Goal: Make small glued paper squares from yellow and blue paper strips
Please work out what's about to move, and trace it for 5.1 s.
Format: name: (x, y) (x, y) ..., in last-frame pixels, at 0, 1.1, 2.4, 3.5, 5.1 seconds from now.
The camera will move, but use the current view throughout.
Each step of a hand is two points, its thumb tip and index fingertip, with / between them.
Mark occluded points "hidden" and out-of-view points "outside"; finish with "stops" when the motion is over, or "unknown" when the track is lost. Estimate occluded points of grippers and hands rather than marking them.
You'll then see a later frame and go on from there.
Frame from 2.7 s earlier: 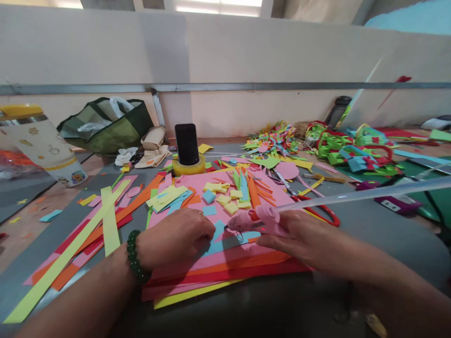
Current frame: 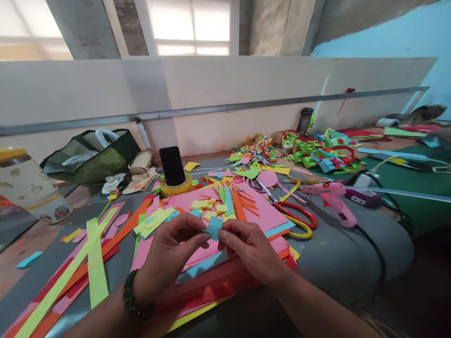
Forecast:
short blue paper strip: (214, 227) (210, 235) (213, 234) (202, 221) (202, 221)
left hand: (211, 236)/(207, 232) (211, 230)/(208, 232) (213, 230)/(207, 239) (176, 231)/(184, 230) (208, 239)/(211, 213)
right hand: (217, 233)/(220, 247) (216, 240)/(221, 251) (214, 235)/(220, 245) (224, 248)/(224, 253) (217, 234)/(222, 249)

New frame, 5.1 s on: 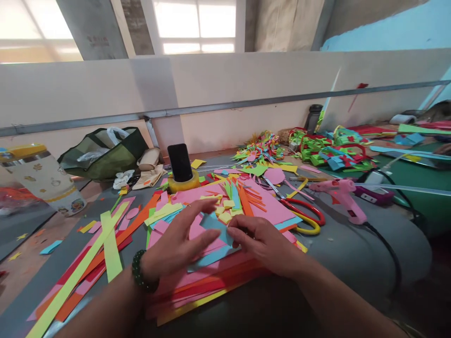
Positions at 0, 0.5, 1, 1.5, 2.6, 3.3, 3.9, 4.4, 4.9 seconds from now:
pink hot glue gun: (342, 192) (342, 192) hidden hidden (243, 227) (356, 177) (353, 186) (349, 194) (349, 194)
short blue paper strip: (214, 225) (210, 245) (209, 247) (209, 246) (208, 245) (205, 234) (201, 216) (219, 227) (222, 227)
left hand: (219, 232)/(222, 207) (202, 240)/(202, 241) (203, 243)/(204, 245) (202, 243)/(203, 237) (200, 242)/(202, 239) (206, 231)/(202, 235) (203, 217)/(195, 218) (218, 228)/(209, 229) (221, 226)/(219, 232)
right hand: (228, 228)/(232, 242) (315, 203)/(319, 215) unknown

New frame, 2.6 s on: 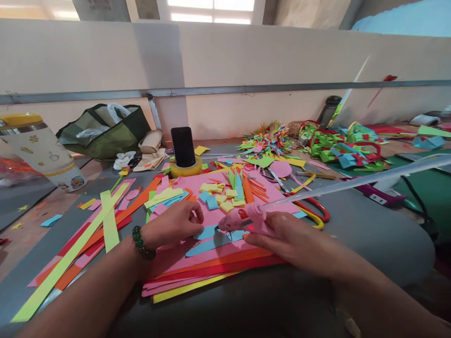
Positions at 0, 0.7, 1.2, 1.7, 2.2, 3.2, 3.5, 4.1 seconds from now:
pink hot glue gun: (249, 218) (384, 174) (378, 183) (372, 192) stops
short blue paper strip: (208, 232) (206, 221) (203, 203) (221, 216) (224, 215) (230, 223) (227, 222) (213, 193)
left hand: (201, 228)/(202, 225) (208, 218)/(203, 221) (206, 204)/(198, 204) (221, 216)/(212, 216) (225, 215)/(221, 220) (230, 226)/(232, 231) (229, 224)/(228, 227) (211, 189)/(207, 188)
right hand: (248, 238)/(278, 244) (346, 181)/(352, 204) unknown

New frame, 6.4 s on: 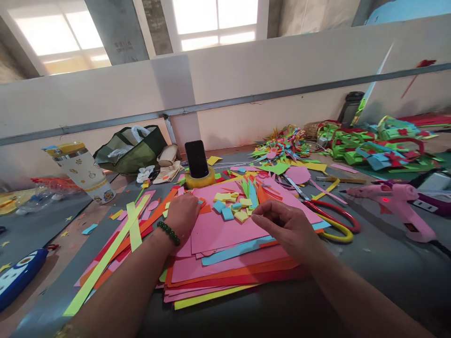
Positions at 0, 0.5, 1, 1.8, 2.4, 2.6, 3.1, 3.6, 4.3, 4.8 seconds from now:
pink hot glue gun: (396, 199) (396, 199) (396, 199) (396, 199) (396, 199) (396, 199) (400, 200) (344, 206) (251, 214) (258, 220)
short blue paper strip: (199, 202) (202, 206) (204, 211) (200, 194) (232, 234) (230, 234) (227, 233) (223, 233) stops
left hand: (202, 203)/(196, 210) (195, 202)/(195, 205) (210, 214)/(206, 208) (209, 201)/(206, 188) (228, 234)/(227, 238) (229, 235)/(232, 242) (215, 239)/(222, 245) (220, 235)/(223, 240) stops
right hand: (252, 215)/(254, 221) (251, 215)/(254, 221) (251, 216)/(254, 221) (252, 212)/(252, 212) (249, 225)/(246, 219) (305, 220)/(304, 223) (382, 205)/(405, 219) unknown

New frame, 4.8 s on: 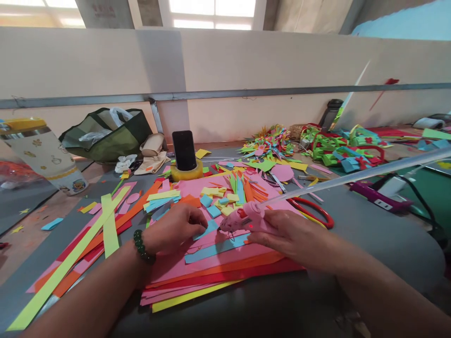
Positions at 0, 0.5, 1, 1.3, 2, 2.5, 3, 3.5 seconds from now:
pink hot glue gun: (248, 217) (372, 182) (370, 191) (369, 197) stops
short blue paper strip: (209, 227) (204, 214) (208, 213) (220, 220) (227, 225) (228, 228) (225, 229) (165, 171)
left hand: (207, 229)/(207, 233) (208, 210)/(204, 213) (209, 207)/(202, 209) (220, 215)/(211, 215) (227, 229)/(223, 234) (225, 234)/(224, 240) (226, 230)/(225, 232) (165, 175)/(158, 178)
right hand: (249, 231)/(273, 239) (344, 190)/(366, 210) unknown

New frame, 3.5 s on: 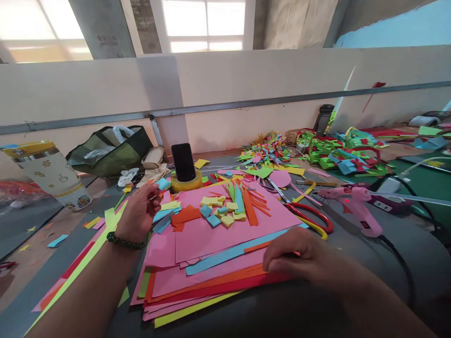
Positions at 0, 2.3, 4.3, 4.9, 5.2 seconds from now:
pink hot glue gun: (356, 201) (260, 231) (356, 202) stops
short blue paper strip: hidden (207, 242) (210, 223) (220, 229) (221, 232)
left hand: (164, 187)/(157, 191) (202, 245)/(204, 232) (209, 218)/(202, 218) (221, 232)/(217, 234) (225, 237)/(219, 240)
right hand: (263, 262)/(263, 273) (257, 246)/(287, 253) unknown

